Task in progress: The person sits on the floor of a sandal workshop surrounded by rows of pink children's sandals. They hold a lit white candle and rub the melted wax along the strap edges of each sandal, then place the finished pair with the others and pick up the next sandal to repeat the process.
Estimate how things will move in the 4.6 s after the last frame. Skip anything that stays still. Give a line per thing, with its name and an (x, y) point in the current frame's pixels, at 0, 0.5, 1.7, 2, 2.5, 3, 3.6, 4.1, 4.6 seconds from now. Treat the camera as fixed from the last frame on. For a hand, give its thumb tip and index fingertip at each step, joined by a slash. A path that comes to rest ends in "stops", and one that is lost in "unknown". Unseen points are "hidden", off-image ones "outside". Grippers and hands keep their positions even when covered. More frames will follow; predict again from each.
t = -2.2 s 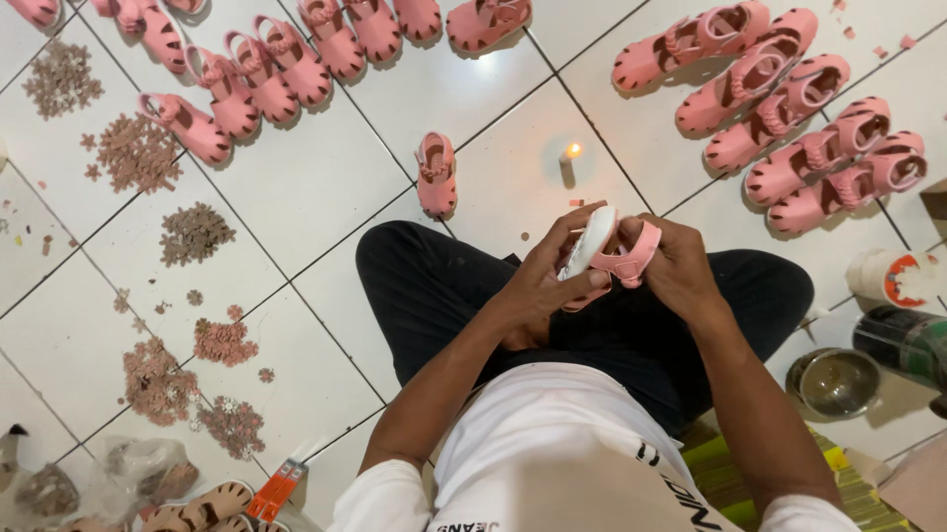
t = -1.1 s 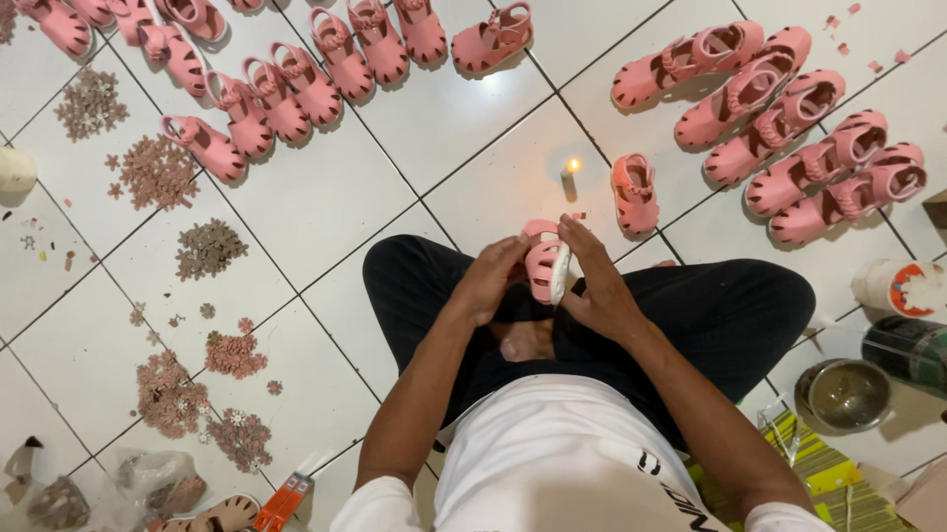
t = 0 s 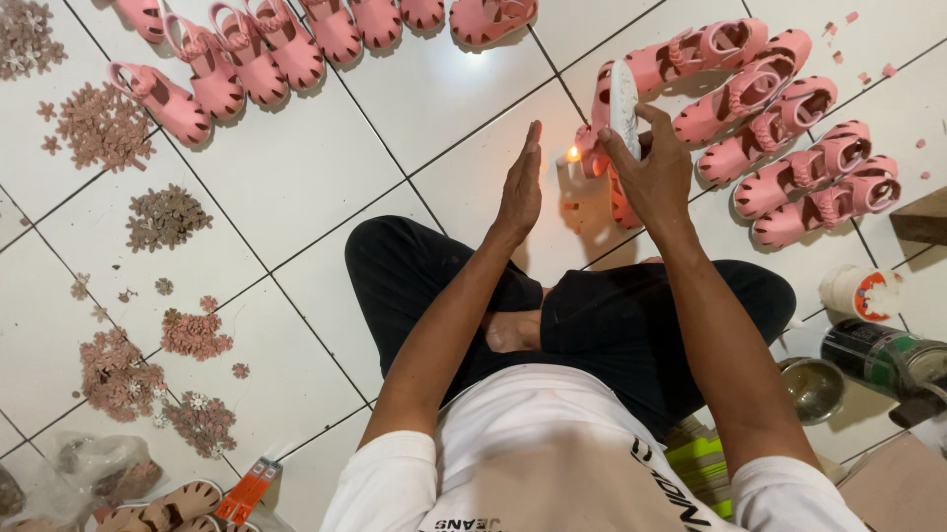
pink child's sandal: (611, 118) (602, 102) (601, 133) (600, 205) (619, 176) (584, 143) (586, 147) (580, 194) (581, 235)
left hand: (534, 142)/(538, 119) (539, 147)/(545, 122) (535, 150)/(537, 124) (570, 166)/(581, 147) (600, 207)/(610, 225) (521, 175)/(533, 166) (518, 175)/(530, 169) (532, 185)/(566, 175) (566, 233)/(582, 197)
right hand: (604, 135)/(638, 109) (589, 121)/(629, 93) (590, 149)/(626, 118) (635, 185)/(625, 202) (647, 167)/(621, 187) (589, 124)/(600, 123) (593, 133)/(610, 134) (613, 174)/(592, 188) (607, 223)/(617, 208)

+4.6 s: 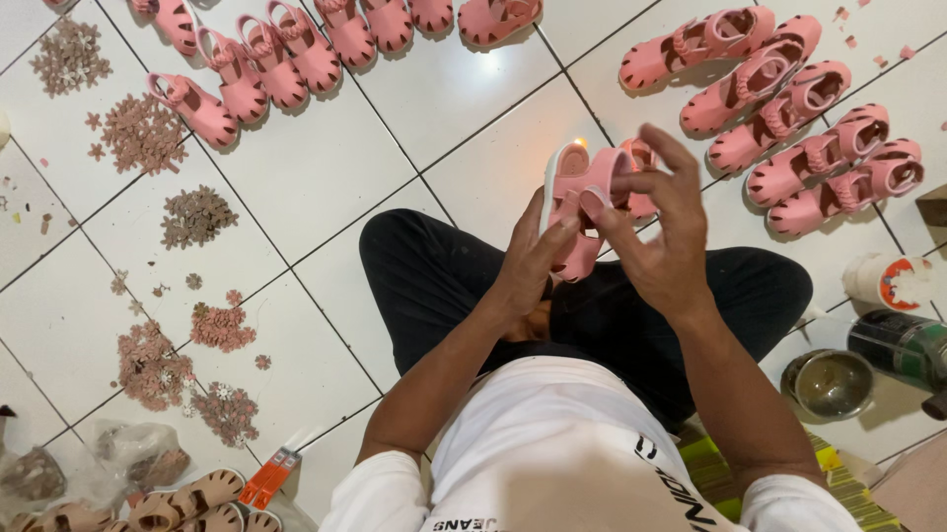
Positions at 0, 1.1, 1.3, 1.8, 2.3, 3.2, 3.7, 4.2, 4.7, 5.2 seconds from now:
pink child's sandal: (639, 174) (639, 174) (639, 174) (639, 174) (639, 174) (681, 213) (640, 243) (612, 295) (588, 318) outside
pink child's sandal: (577, 210) (593, 302) (589, 303) (584, 310) (557, 317) (508, 247) (514, 267) (516, 294) (519, 277) (603, 39)
left hand: (567, 215)/(585, 183) (535, 212)/(629, 257) (537, 216)/(624, 266) (543, 223)/(624, 280) (538, 261)/(582, 300) (464, 213)/(509, 230) (480, 226)/(520, 237) (510, 251)/(549, 264) (483, 221)/(518, 244) (438, 241)/(436, 227)
right hand: (608, 204)/(617, 189) (599, 291)/(591, 244) (605, 290)/(593, 239) (604, 305)/(599, 254) (587, 309)/(578, 260) (666, 263)/(695, 195) (658, 283)/(661, 215) (610, 343)/(606, 265) (576, 335)/(574, 292) (589, 33)/(623, 33)

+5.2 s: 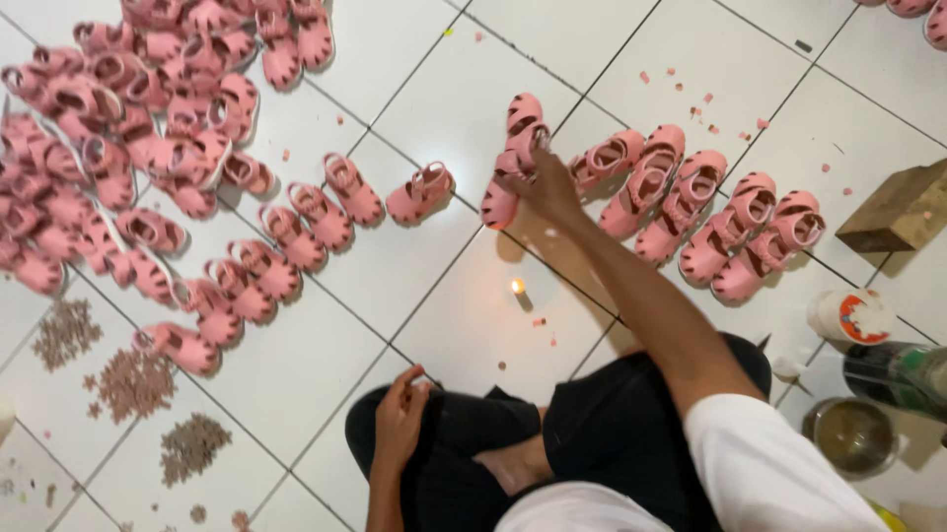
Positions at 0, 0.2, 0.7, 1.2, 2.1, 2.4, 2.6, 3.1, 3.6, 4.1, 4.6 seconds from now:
pink child's sandal: (524, 130) (527, 135) (548, 133) (549, 143) stops
pink child's sandal: (506, 189) (508, 192) (548, 196) stops
pink child's sandal: (420, 195) (420, 195) (420, 195) (418, 193) (493, 352) (532, 412) (556, 442) (584, 392) stops
pink child's sandal: (354, 191) (354, 191) (354, 191) (354, 191) (433, 307) (431, 315) stops
left hand: (425, 385)/(421, 370) (417, 387)/(418, 372) (456, 362)/(441, 348) (438, 309)/(425, 291) (447, 311)/(443, 294) (500, 384)/(504, 316) (525, 425)/(542, 353) (532, 388)/(522, 359) (569, 428)/(559, 396) (606, 442)/(579, 379) (508, 383)/(508, 405)
right hand: (499, 177)/(527, 167) (502, 171)/(525, 148) (556, 183)/(568, 149) (435, 205)/(421, 170) (533, 361)/(526, 343) (564, 393)/(557, 369) (600, 403)/(576, 352) (631, 375)/(590, 356) (619, 377)/(593, 336) (615, 383)/(590, 339) (625, 366)/(571, 357)

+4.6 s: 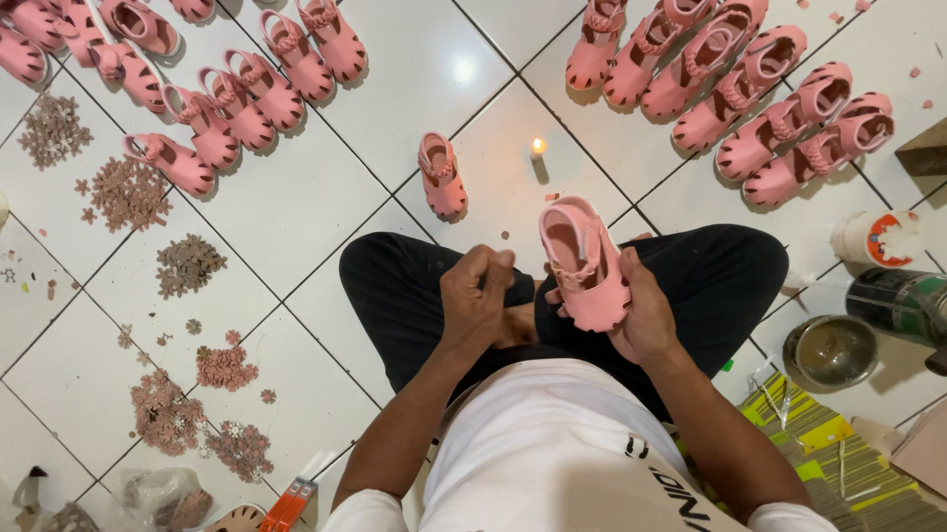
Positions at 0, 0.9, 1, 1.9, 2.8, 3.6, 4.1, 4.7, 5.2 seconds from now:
pink child's sandal: (583, 265) (561, 113) (574, 128) (520, 122) (570, 139) (539, 234) (550, 248) (544, 275) (574, 277)
left hand: (510, 252)/(505, 275) (489, 153)/(499, 133) (495, 157)/(498, 139) (501, 172)/(499, 166) (480, 173)/(504, 162) (526, 239)/(525, 218) (506, 237)/(526, 238) (529, 294)/(536, 233) (562, 331)/(547, 238)
right hand: (634, 251)/(578, 239) (566, 118)/(583, 88) (577, 127)/(592, 96) (550, 141)/(523, 95) (563, 142)/(588, 99) (568, 205)/(567, 224) (591, 221)/(572, 233) (589, 255)/(576, 226) (570, 285)/(579, 244)

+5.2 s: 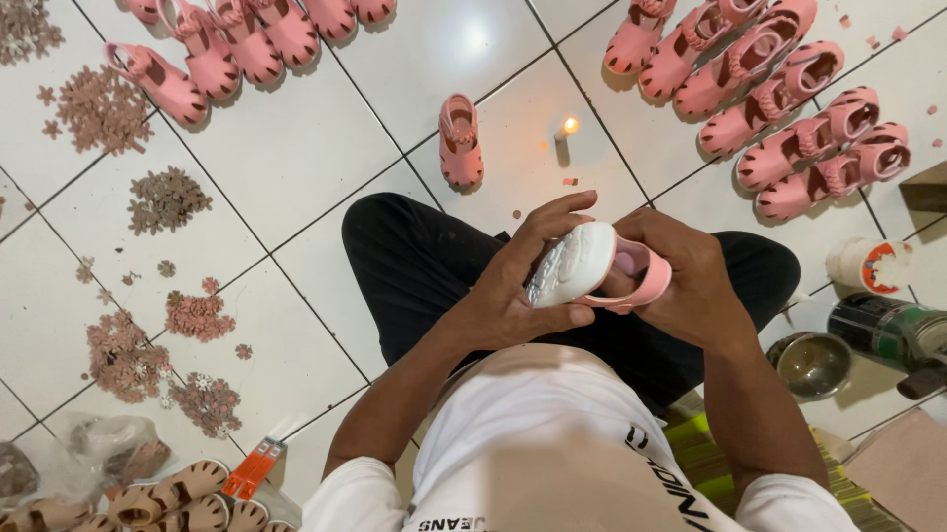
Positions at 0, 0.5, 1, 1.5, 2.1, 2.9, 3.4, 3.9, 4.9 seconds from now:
pink child's sandal: (595, 267) (600, 268) (595, 261) (596, 260) (534, 238) (538, 240) (547, 244) (657, 167) (666, 146)
pink child's sandal: (460, 140) (460, 140) (460, 140) (460, 140) (460, 140) (460, 140) (460, 140) (460, 140) (563, 241)
left hand: (590, 321)/(584, 225) (599, 324)/(593, 229) (596, 310)/(587, 224) (595, 305)/(591, 225) (503, 204)/(571, 218) (496, 202)/(561, 210) (518, 221)/(544, 223) (494, 194)/(488, 190) (543, 203)/(562, 196)
right hand: (595, 275)/(610, 235) (604, 264)/(622, 239) (598, 272)/(617, 233) (610, 260)/(616, 248) (636, 286)/(623, 246) (635, 248)/(623, 269) (553, 265)/(565, 230) (665, 170)/(678, 166) (545, 268)/(589, 195)

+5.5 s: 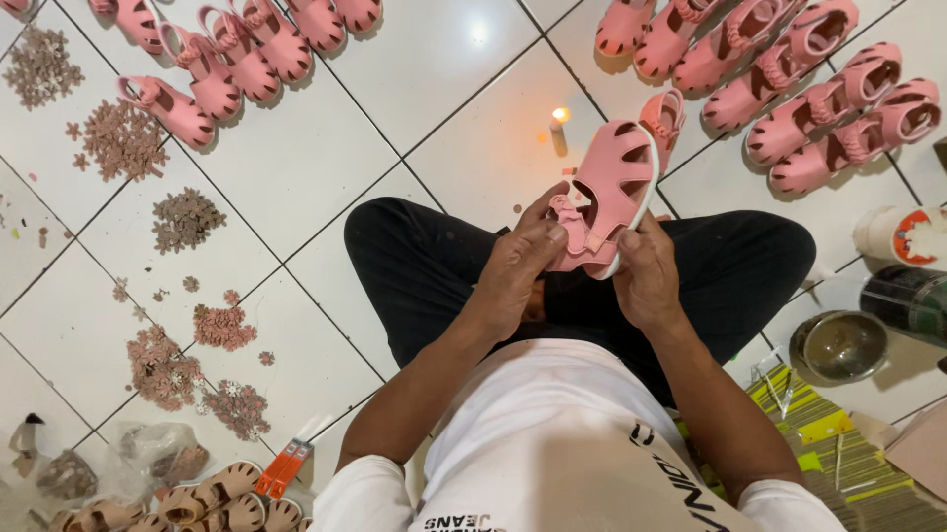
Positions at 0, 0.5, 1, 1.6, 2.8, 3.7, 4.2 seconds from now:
pink child's sandal: (607, 199) (602, 198) (618, 183) (568, 78) (535, 76) (544, 81) (561, 206)
left hand: (558, 231)/(585, 236) (558, 232)/(593, 233) (561, 245)/(561, 220) (525, 234)/(532, 247) (526, 231)/(535, 240) (526, 227)/(534, 235) (560, 220)/(555, 174)
right hand: (631, 233)/(604, 191) (629, 236)/(602, 198) (630, 228)/(659, 167) (596, 127)/(607, 43) (570, 120)/(561, 43) (577, 123)/(566, 48) (574, 165)/(572, 127)

